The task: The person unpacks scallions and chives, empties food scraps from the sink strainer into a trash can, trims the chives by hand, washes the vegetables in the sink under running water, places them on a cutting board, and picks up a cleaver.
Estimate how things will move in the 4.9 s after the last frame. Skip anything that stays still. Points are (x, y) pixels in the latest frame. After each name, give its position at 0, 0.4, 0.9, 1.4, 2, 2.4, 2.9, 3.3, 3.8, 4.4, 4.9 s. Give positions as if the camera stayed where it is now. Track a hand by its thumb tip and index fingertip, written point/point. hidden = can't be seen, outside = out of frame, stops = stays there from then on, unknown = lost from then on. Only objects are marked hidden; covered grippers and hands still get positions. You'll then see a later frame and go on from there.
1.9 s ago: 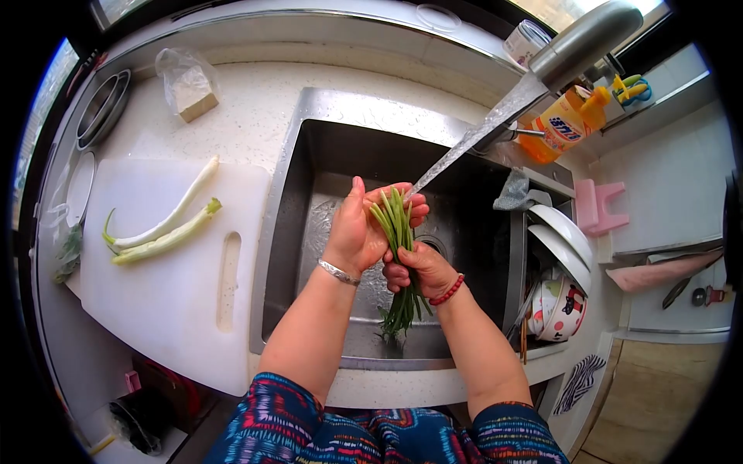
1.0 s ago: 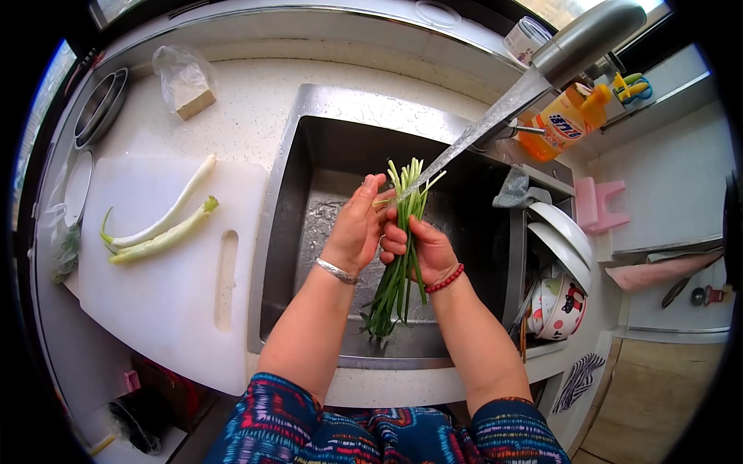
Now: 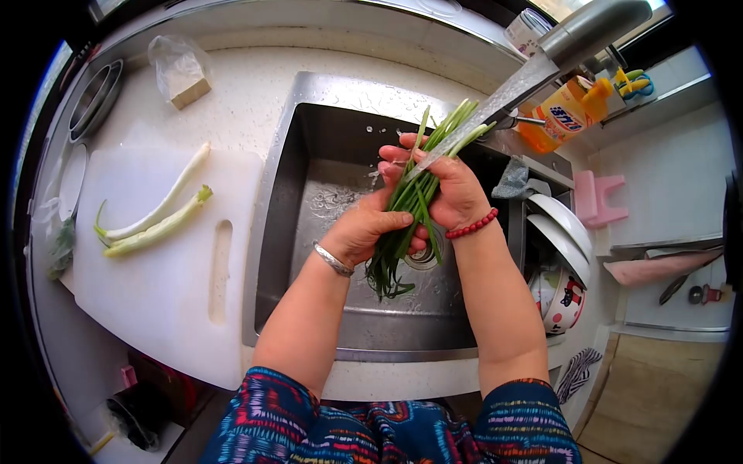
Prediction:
bunch of green chives: (416, 197) (449, 193) (455, 191) (355, 204) (375, 206) (379, 213) (360, 204) (357, 205) (330, 196) (337, 199) (337, 197)
left hand: (413, 215)/(420, 205) (402, 232)/(408, 224) (367, 191)/(362, 170) (341, 165)/(353, 162) (354, 167)/(384, 164) (366, 175)/(391, 169) (324, 158)/(339, 165) (331, 156)/(340, 181) (310, 147)/(313, 186) (322, 147)/(321, 189) (332, 149)/(327, 189)
right hand: (417, 153)/(402, 144) (482, 139)/(474, 130) (478, 137)/(475, 138) (346, 203)/(360, 158) (384, 191)/(384, 160) (382, 198)/(392, 158) (404, 254)/(390, 227) (387, 231)/(374, 191) (523, 136)/(542, 119) (521, 124)/(535, 112) (451, 213)/(463, 209)

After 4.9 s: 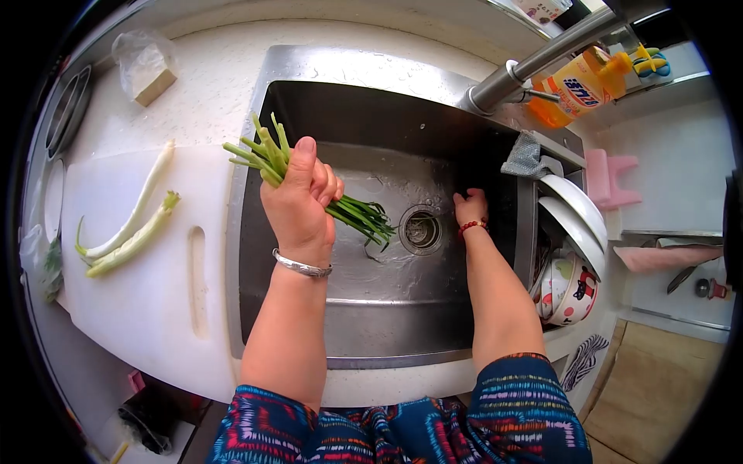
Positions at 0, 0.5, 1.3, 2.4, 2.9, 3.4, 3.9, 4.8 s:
bunch of green chives: (316, 195) (335, 198) (350, 206) (336, 206) (337, 207) (341, 208) (352, 207) (353, 200)
single chive strand: hidden (426, 169) (401, 184) (393, 180) (385, 172) (354, 163) hidden hidden
left hand: (304, 136)/(303, 185) (323, 144)/(323, 181) (357, 160)/(358, 158) (338, 153)/(329, 158) (329, 150)/(325, 153) (318, 150)/(316, 151) (352, 168)/(355, 158) (395, 193)/(393, 189)
right hand: (453, 193)/(466, 188) (446, 161)/(446, 164) (432, 167)/(432, 165) (436, 215)/(438, 195) (554, 99)/(559, 88) (454, 130)/(448, 130) (432, 145)/(440, 104) (499, 117)/(504, 97)

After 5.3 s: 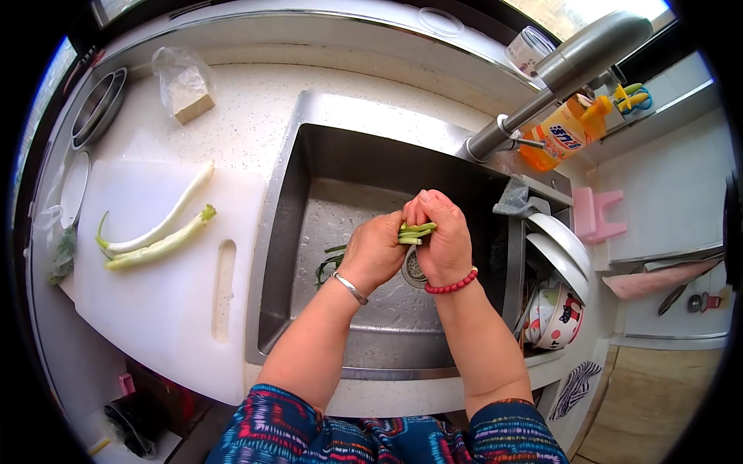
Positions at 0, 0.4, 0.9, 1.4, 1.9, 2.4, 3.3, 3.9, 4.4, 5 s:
bunch of green chives: (377, 241) (380, 237) (381, 237) (398, 253) (438, 310) (446, 317) (460, 322) (478, 332) stops
left hand: (414, 232)/(412, 226) (410, 222)/(413, 210) (412, 223)/(415, 210) (439, 241)/(429, 243) (486, 306)/(473, 307) (491, 298)/(486, 290) (498, 339)/(504, 314) (508, 343)/(533, 328) (496, 341)/(525, 323) (506, 340)/(533, 329)
right hand: (429, 195)/(418, 216) (426, 210)/(412, 195) (412, 213)/(403, 203) (411, 254)/(403, 191) (491, 259)/(469, 239) (531, 317)/(495, 211) (521, 317)/(547, 279) (533, 339)/(554, 333) (539, 346)/(562, 344) (543, 349)/(562, 352)

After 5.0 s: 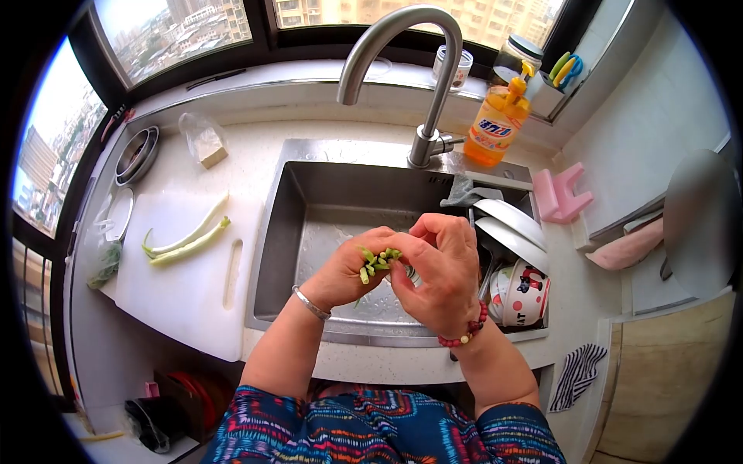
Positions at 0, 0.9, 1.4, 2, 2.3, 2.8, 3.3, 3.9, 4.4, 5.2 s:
bunch of green chives: (376, 267) (364, 268) (365, 298) (182, 337) (75, 285) (132, 283) (116, 271) (89, 273) (89, 273) (145, 269)
pair of trimmed scallions: (188, 240) (188, 240) (188, 240) (188, 240) (188, 240) (174, 225) (148, 224) (137, 228) stops
steel cleaver with black handle: hidden hidden hidden (80, 207) (80, 207) (80, 207) (80, 207) (81, 210) (117, 219) (172, 290)
left hand: (396, 272)/(409, 257) (387, 267)/(396, 256) (412, 287)/(410, 268) (233, 312)/(225, 301) (100, 266)/(98, 265) (163, 279)/(162, 279) (146, 280)/(139, 247) (72, 241)/(72, 237) (98, 288)/(95, 278) (175, 270)/(173, 257)
right hand: (404, 264)/(398, 253) (394, 253)/(400, 245) (378, 295)/(395, 248) (223, 311)/(235, 285) (173, 275)/(169, 254) (179, 239)/(176, 223) (174, 230)/(170, 204) (142, 292)/(138, 275) (89, 290)/(102, 264) (163, 335)/(167, 316)

